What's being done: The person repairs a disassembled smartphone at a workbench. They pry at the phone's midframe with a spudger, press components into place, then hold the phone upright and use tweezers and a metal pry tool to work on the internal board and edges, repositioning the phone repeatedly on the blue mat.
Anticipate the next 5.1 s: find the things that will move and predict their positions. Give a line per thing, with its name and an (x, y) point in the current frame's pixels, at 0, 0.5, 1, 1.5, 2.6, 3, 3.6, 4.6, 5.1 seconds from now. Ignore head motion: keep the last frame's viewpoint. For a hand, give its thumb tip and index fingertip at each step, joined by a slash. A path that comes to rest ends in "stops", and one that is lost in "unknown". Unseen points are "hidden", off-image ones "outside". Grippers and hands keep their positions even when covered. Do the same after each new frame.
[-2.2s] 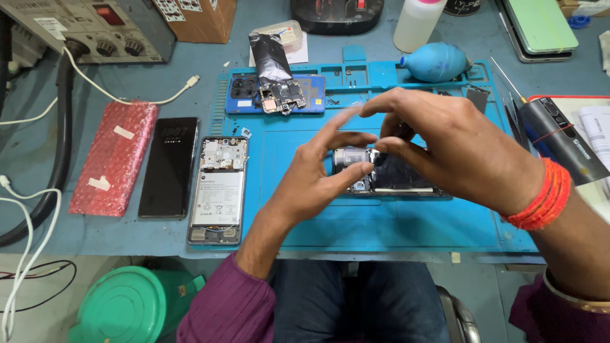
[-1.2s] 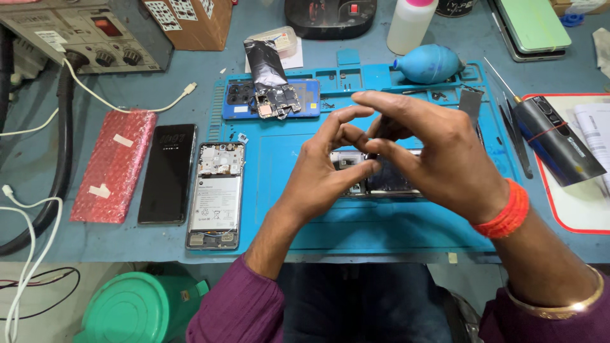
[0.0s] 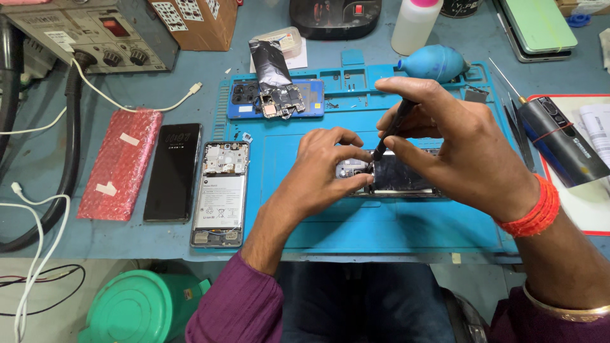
black precision screwdriver: (392, 129) (439, 132) (427, 137) (435, 158) (403, 158) (413, 144) (426, 135) (395, 160) (371, 167)
left hand: (370, 181)/(369, 162) (379, 183)/(375, 140) (384, 179)/(368, 118) (380, 175)/(377, 148) (379, 216)/(368, 137) (369, 197)/(334, 122) (346, 169)/(329, 143) (352, 211)/(351, 143) (350, 210)/(349, 154)
right hand: (389, 144)/(382, 84) (419, 144)/(482, 63) (420, 141)/(471, 79) (427, 160)/(455, 143) (408, 171)/(407, 153) (435, 176)/(404, 151) (443, 167)/(420, 144) (400, 152)/(398, 128) (370, 161)/(361, 139)

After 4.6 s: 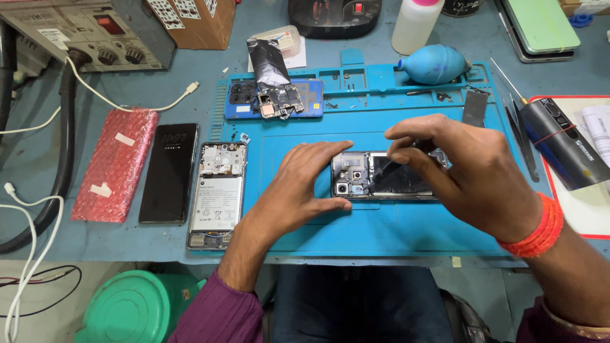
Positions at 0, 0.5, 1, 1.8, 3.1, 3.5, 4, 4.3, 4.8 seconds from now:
black precision screwdriver: (395, 162) (370, 169) hidden hidden hidden hidden (365, 160) (365, 161) (370, 158)
left hand: (351, 213)/(350, 144) (349, 212)/(348, 155) (349, 192)/(343, 149) (363, 193)/(350, 130) (366, 194)/(361, 140) (359, 197)/(352, 140) (358, 191)/(358, 136) (360, 195)/(352, 129) (355, 214)/(354, 176)
right hand: (400, 154)/(398, 129) (370, 163)/(360, 140) (340, 177)/(314, 139) (338, 183)/(321, 140) (351, 177)/(330, 139) (348, 176)/(328, 135) (363, 180)/(331, 134) (363, 178)/(337, 131) (370, 171)/(352, 129)

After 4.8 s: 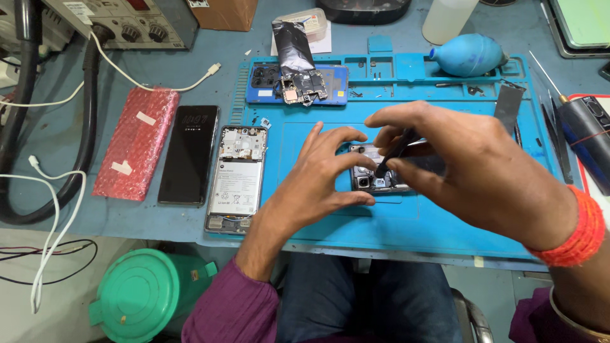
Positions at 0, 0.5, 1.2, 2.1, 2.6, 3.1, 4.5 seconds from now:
black precision screwdriver: (395, 151) (395, 142) (383, 152) (384, 151) (386, 148) (387, 145) (375, 148)
left hand: (371, 207)/(373, 169) (332, 169)/(330, 164) (370, 172)/(378, 120) (381, 176)/(386, 121) (387, 172)/(383, 105) (389, 179)/(387, 115) (356, 194)/(350, 136)
right hand: (393, 165)/(378, 120) (393, 153)/(384, 108) (379, 167)/(373, 139) (388, 168)/(358, 135) (378, 150)/(363, 122) (388, 153)/(370, 114) (377, 155)/(364, 122)

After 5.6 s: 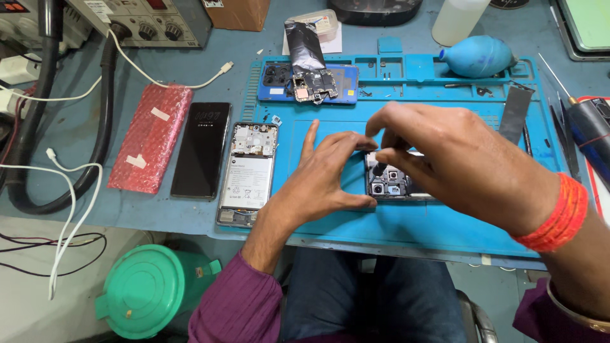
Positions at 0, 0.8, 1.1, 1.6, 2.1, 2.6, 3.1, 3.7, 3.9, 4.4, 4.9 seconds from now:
black precision screwdriver: (385, 160) (392, 149) (388, 152) (381, 155) (385, 156) (401, 140) (435, 136) (429, 147) (427, 147) (430, 146) (435, 138)
left hand: (370, 209)/(368, 148) (385, 179)/(384, 130) (386, 177)/(385, 117) (391, 189)/(385, 112) (360, 188)/(361, 139) (364, 186)/(359, 176) (343, 158)/(338, 153) (391, 189)/(389, 155) (407, 182)/(409, 122) (407, 174)/(415, 114) (403, 182)/(416, 133)
right hand: (383, 157)/(380, 131) (380, 162)/(379, 133) (380, 178)/(360, 129) (381, 171)/(358, 136) (388, 167)/(376, 135) (398, 155)/(398, 125) (429, 150)/(433, 120) (425, 154)/(425, 126) (421, 166)/(416, 126) (428, 161)/(417, 129) (431, 153)/(424, 123)

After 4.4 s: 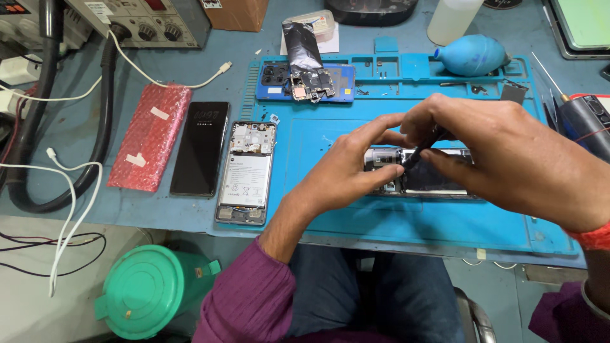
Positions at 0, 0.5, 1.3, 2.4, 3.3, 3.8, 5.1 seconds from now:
black precision screwdriver: (426, 143) (431, 135) (467, 113) (454, 125) stops
left hand: (403, 171)/(411, 111) (400, 179)/(412, 131) (338, 143)/(344, 128) (373, 210)/(375, 148) (373, 209)/(377, 154) stops
right hand: (425, 158)/(413, 126) (427, 150)/(419, 120) (464, 111)/(485, 81) (480, 155)/(482, 140) (481, 157)/(406, 171) (481, 155)/(408, 174) (478, 149)/(409, 173)

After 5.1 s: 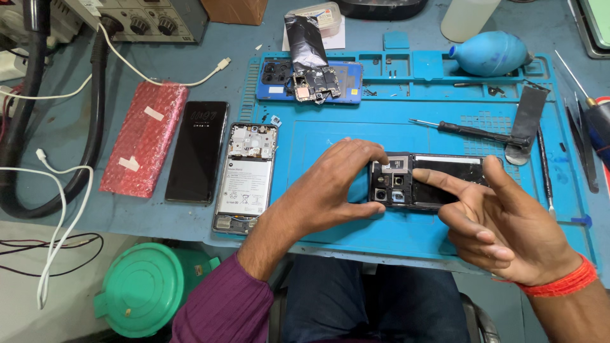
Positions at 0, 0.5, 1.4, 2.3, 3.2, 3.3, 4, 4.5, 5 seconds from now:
left hand: (381, 213)/(385, 158) (382, 212)/(377, 169) (383, 221)/(381, 156) (383, 224)/(388, 147) (385, 218)/(389, 143) (384, 218)/(388, 144) (384, 221)/(389, 142) (381, 221)/(391, 144) (382, 221)/(389, 156)
right hand: (493, 155)/(417, 178) (490, 157)/(416, 179) (396, 212)/(412, 150) (399, 206)/(407, 149) (403, 211)/(405, 148) (407, 210)/(407, 144) (407, 208)/(406, 147) (410, 207)/(402, 151) (443, 177)/(445, 141)

